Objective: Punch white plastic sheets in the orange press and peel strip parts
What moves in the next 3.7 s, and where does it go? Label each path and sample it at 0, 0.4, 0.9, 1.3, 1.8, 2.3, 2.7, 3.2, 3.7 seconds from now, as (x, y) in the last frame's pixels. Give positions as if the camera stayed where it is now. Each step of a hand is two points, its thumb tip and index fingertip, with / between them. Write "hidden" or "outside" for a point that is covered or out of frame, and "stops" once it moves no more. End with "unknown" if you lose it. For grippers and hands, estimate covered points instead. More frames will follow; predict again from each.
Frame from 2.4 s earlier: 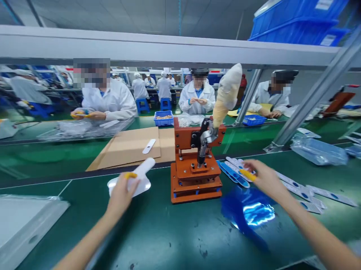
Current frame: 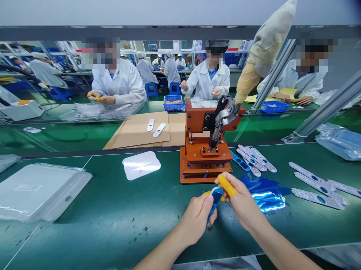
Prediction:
white perforated strip with display window: (214, 203) (205, 217) (196, 209) (167, 180) (205, 196) (208, 169) (207, 168) (207, 167) hidden
blue protective film strip: (214, 204) (205, 217) (196, 216) (267, 207) hidden hidden hidden hidden hidden
white cover sheet with round hole: hidden hidden hidden hidden hidden (139, 172) (148, 172) (204, 195) (214, 171)
left hand: (212, 193)/(215, 217) (209, 191)/(214, 223) (192, 179)/(207, 197) (154, 172)/(160, 169) (196, 198)/(189, 180) (136, 178)/(137, 174) (140, 178)/(137, 179) (193, 185)/(188, 200) (182, 168)/(184, 164)
right hand: (217, 180)/(218, 186) (224, 186)/(219, 191) (220, 205)/(213, 208) (278, 198)/(276, 193) (221, 207)/(219, 194) (220, 169)/(219, 160) (220, 169)/(219, 160) (220, 202)/(216, 188) (230, 177)/(228, 169)

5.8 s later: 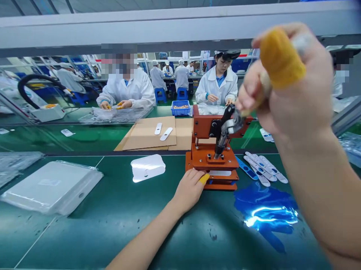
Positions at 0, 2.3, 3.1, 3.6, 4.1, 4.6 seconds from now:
cloth-wrapped press lever: (274, 71) (265, 72) stops
white perforated strip with display window: (246, 169) hidden (237, 216) (214, 204) (211, 208) (204, 227)
blue protective film strip: (246, 169) hidden (240, 218) (213, 206) (209, 208) (203, 227)
left hand: (204, 182)/(209, 178) (169, 184)/(169, 178) (235, 215)/(233, 225) (220, 206)/(219, 221) (215, 206)/(215, 222) (206, 194)/(217, 221)

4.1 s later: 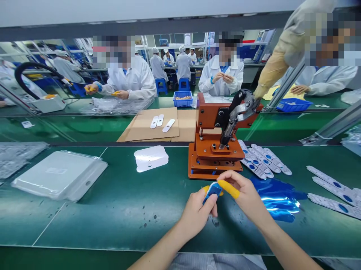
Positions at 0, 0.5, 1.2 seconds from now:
white perforated strip with display window: (212, 195) (205, 213) (184, 177)
blue protective film strip: (212, 195) (205, 213) (277, 210)
left hand: (217, 193)/(216, 208) (209, 182)/(219, 207) (174, 174)/(170, 163)
right hand: (218, 181)/(218, 180) (224, 185)/(219, 186) (289, 200)/(285, 194)

